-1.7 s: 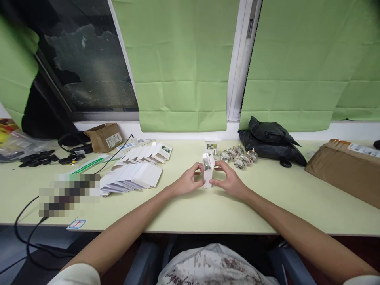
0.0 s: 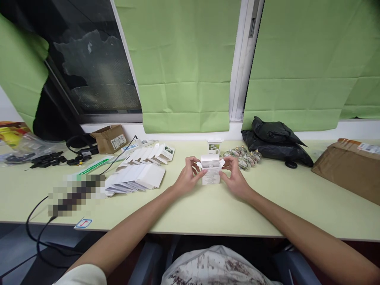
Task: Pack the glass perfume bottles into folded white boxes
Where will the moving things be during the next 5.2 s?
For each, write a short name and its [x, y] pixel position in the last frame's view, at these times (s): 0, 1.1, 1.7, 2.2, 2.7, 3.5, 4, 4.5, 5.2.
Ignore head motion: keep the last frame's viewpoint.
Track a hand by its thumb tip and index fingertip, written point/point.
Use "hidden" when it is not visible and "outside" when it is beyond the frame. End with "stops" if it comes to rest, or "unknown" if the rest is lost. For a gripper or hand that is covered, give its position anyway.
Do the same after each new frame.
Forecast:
left hand: [205, 171]/[198, 162] [206, 172]/[199, 161] [206, 171]/[200, 165] [205, 171]/[205, 165] [205, 171]/[205, 166] [202, 168]/[201, 165] [203, 169]/[206, 167] [203, 169]/[206, 167] [210, 180]/[208, 170]
right hand: [220, 172]/[223, 160] [219, 174]/[216, 166] [220, 172]/[215, 167] [220, 172]/[216, 166] [222, 168]/[227, 160] [222, 168]/[219, 169] [223, 168]/[216, 166] [218, 174]/[214, 162] [216, 176]/[215, 165]

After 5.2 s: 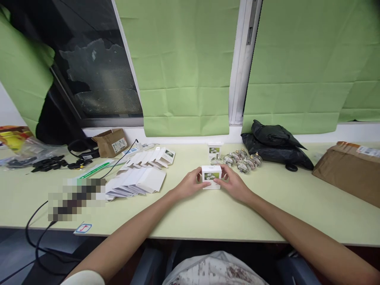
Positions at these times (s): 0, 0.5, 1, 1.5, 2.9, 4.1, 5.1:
white perfume box: [211, 177] [200, 166] [197, 151] stops
left hand: [210, 183]/[209, 174] [199, 171]/[196, 164] [199, 156]/[195, 150] [196, 153]/[193, 148] [205, 173]/[205, 167] stops
right hand: [216, 179]/[216, 169] [216, 182]/[215, 171] [215, 185]/[213, 176] [216, 184]/[213, 178] [213, 179]/[220, 183] stops

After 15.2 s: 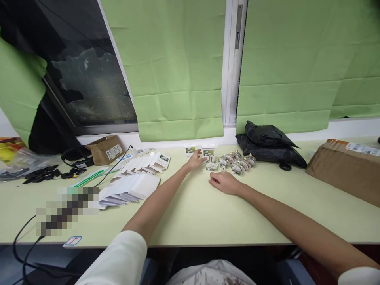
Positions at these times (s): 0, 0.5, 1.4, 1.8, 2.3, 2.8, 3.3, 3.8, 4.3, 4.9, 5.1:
white perfume box: [208, 154] [208, 154] [197, 163] [194, 169] [193, 171] [196, 172] [201, 173] [200, 174] [197, 171] stops
left hand: [209, 158]/[203, 150] [211, 155]/[206, 153] [199, 164]/[195, 159] [195, 172]/[193, 166] [196, 174]/[193, 168] [203, 183]/[200, 169] [199, 179]/[193, 178] [200, 180]/[196, 176] [197, 178]/[192, 174] stops
right hand: [211, 181]/[215, 183] [211, 181]/[215, 183] [211, 181]/[216, 183] [211, 180]/[216, 183] [214, 175]/[216, 178] [207, 178]/[203, 174] [206, 178]/[205, 175] [208, 176]/[208, 175] [213, 171]/[209, 165] [213, 172]/[215, 167] [214, 170]/[217, 160]

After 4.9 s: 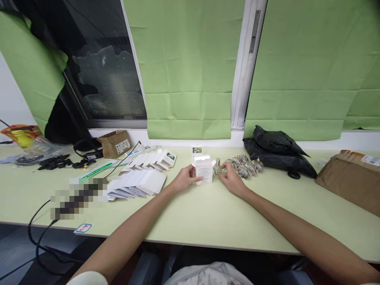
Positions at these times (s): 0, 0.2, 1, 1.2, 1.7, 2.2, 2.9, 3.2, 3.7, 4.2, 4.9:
white perfume box: [204, 171] [203, 171] [203, 171] [203, 171] [202, 169] [201, 170] [202, 169] [202, 169] [214, 180] [216, 182] [216, 182]
round glass perfume bottle: [218, 169] [218, 169] [217, 169] [217, 170] [217, 172] [217, 176] [217, 179] [219, 175] [217, 172] [219, 167] [216, 170]
left hand: [203, 179]/[199, 172] [203, 179]/[199, 172] [202, 178]/[198, 173] [202, 178]/[198, 172] [201, 176]/[195, 172] [201, 176]/[195, 173] [201, 176]/[196, 172] [201, 176]/[198, 172] [212, 184]/[207, 180] [214, 186]/[209, 182] [215, 187]/[208, 181]
right hand: [219, 174]/[222, 168] [220, 171]/[223, 162] [217, 175]/[220, 158] [216, 177]/[218, 161] [215, 178]/[215, 169] [217, 179]/[214, 173] [217, 176]/[220, 177] [220, 170]/[221, 172] [220, 171]/[220, 170] [222, 165]/[222, 165] [218, 170]/[219, 168]

